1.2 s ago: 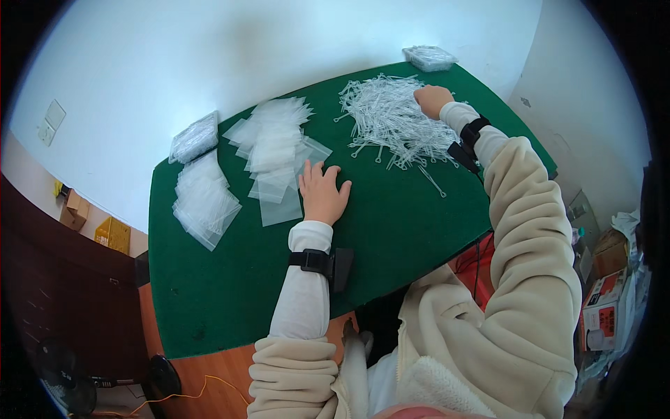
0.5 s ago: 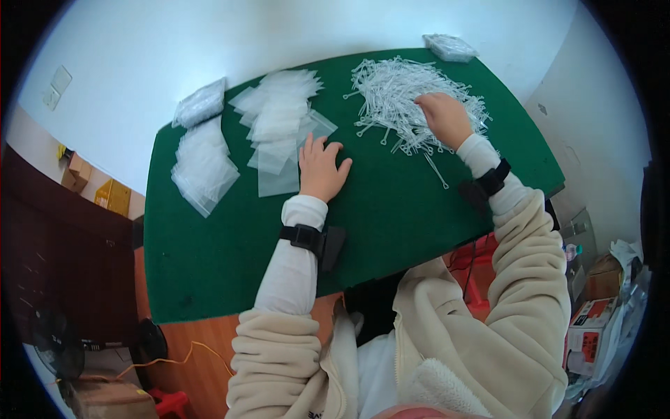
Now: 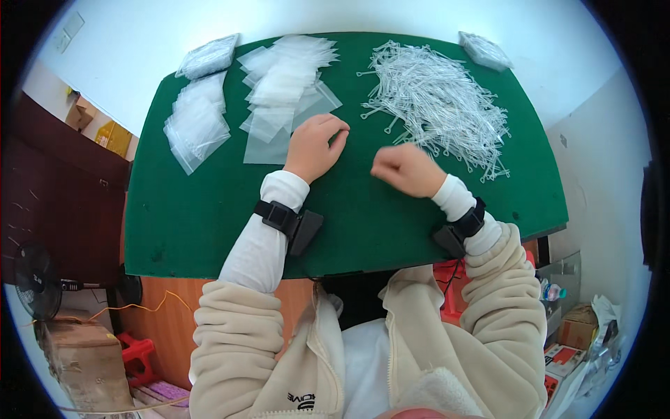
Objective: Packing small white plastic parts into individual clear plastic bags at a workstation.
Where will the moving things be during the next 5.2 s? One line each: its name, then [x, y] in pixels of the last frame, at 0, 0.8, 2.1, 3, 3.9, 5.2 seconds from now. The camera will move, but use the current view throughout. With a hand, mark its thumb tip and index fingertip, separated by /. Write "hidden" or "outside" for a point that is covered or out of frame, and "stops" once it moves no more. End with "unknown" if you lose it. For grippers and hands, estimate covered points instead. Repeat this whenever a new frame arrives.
left hand: [345, 133]/[343, 128] [387, 183]/[387, 180] [385, 200]/[390, 184] [386, 198]/[391, 181] [382, 186]/[384, 181] [369, 135]/[365, 133]
right hand: [378, 164]/[383, 165] [407, 148]/[419, 167] [425, 166]/[438, 181] [423, 163]/[438, 178] [402, 174]/[422, 184] [374, 161]/[394, 167]

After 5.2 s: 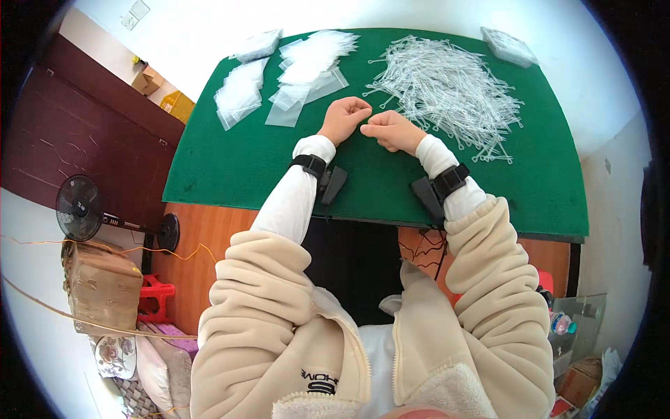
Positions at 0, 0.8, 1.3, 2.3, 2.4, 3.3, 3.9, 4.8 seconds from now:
small white plastic stick with loop end: [388, 101] [388, 101] [388, 101] [388, 101] [388, 101] [389, 102] [367, 108] [362, 101]
left hand: [368, 111]/[368, 110] [367, 110]/[369, 108] [368, 120]/[373, 118] [355, 100]/[358, 100] [359, 104]/[360, 101] [320, 88]/[333, 89] [329, 90]/[341, 89] [354, 103]/[365, 109]
right hand: [360, 128]/[380, 136] [360, 127]/[377, 136] [361, 130]/[379, 139] [388, 93]/[388, 92] [383, 88]/[383, 87] [407, 98]/[409, 100] [379, 93]/[378, 93] [368, 98]/[363, 89]

